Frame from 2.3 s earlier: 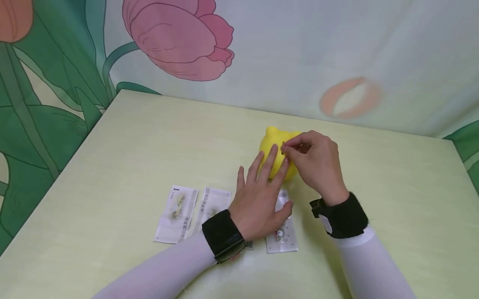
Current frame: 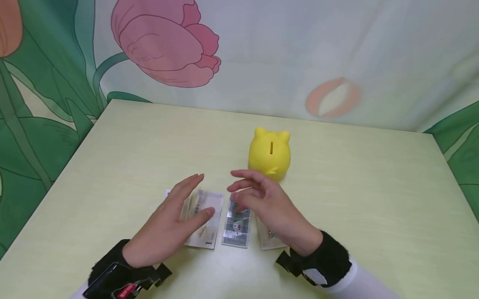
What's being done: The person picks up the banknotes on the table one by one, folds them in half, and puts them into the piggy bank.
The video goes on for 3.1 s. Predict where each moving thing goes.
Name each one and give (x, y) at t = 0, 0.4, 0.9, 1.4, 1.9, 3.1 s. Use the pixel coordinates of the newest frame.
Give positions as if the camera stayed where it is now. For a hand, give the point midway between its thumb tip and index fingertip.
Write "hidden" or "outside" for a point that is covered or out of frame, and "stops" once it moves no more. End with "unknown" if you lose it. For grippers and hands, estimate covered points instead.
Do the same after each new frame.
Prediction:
pale pink toy banknote: (167, 194) (167, 194) (167, 194) (167, 194) (171, 217) (221, 204)
left hand: (208, 186) (178, 190) (162, 194) (156, 193) (162, 192) (206, 187)
right hand: (229, 180) (203, 201) (190, 210) (190, 213) (190, 213) (232, 195)

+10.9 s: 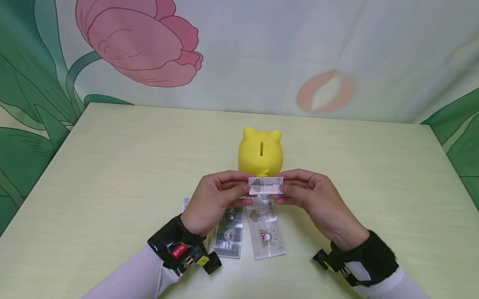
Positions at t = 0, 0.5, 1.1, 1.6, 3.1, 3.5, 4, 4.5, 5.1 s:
pale pink toy banknote: (266, 185) (265, 186) (265, 185) (264, 186) (262, 194) (264, 198) stops
left hand: (245, 179) (245, 179) (245, 178) (245, 179) (253, 190) stops
right hand: (268, 180) (268, 180) (267, 180) (266, 180) (261, 187) (259, 191) stops

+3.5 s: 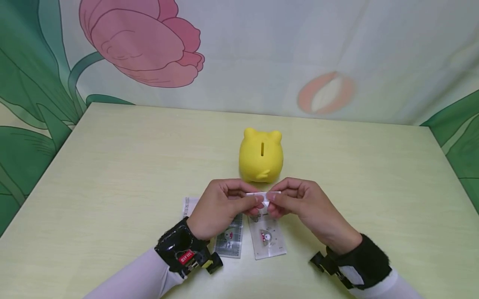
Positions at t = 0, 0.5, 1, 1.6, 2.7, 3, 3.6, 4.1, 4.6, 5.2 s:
pale pink toy banknote: (264, 199) (265, 199) (264, 201) (264, 200) (264, 197) (264, 192) (284, 174) (281, 151) (272, 150) (263, 150)
left hand: (255, 192) (255, 191) (255, 195) (253, 194) (251, 192) (250, 187) (247, 181) (259, 173) (255, 173) (254, 172)
right hand: (260, 191) (262, 192) (260, 194) (260, 194) (262, 191) (263, 191) (282, 172) (280, 150) (272, 147) (259, 143)

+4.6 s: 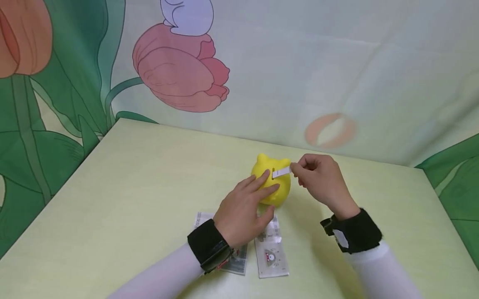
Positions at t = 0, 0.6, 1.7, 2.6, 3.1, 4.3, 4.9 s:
left hand: (267, 191) (266, 191) (266, 191) (266, 194) (266, 195) (256, 185) (248, 218)
right hand: (283, 169) (272, 165) (262, 168) (265, 178) (267, 178) (273, 185) (280, 211)

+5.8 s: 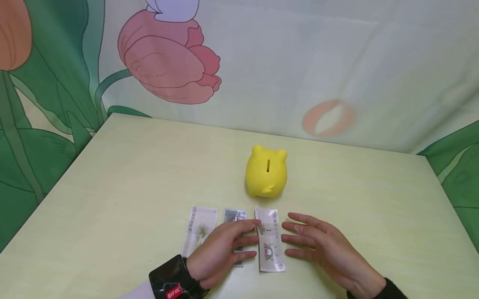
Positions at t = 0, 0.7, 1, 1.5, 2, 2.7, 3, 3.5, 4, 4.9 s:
pale pink toy banknote: (269, 239) (271, 237) (269, 228) (271, 213) (270, 200) (271, 202) (270, 201) (269, 200) (270, 204) (273, 205)
left hand: (248, 213) (248, 210) (246, 201) (248, 191) (246, 186) (251, 192) (251, 190) (250, 188) (250, 189) (256, 197)
right hand: (281, 211) (280, 211) (274, 206) (273, 198) (271, 190) stops

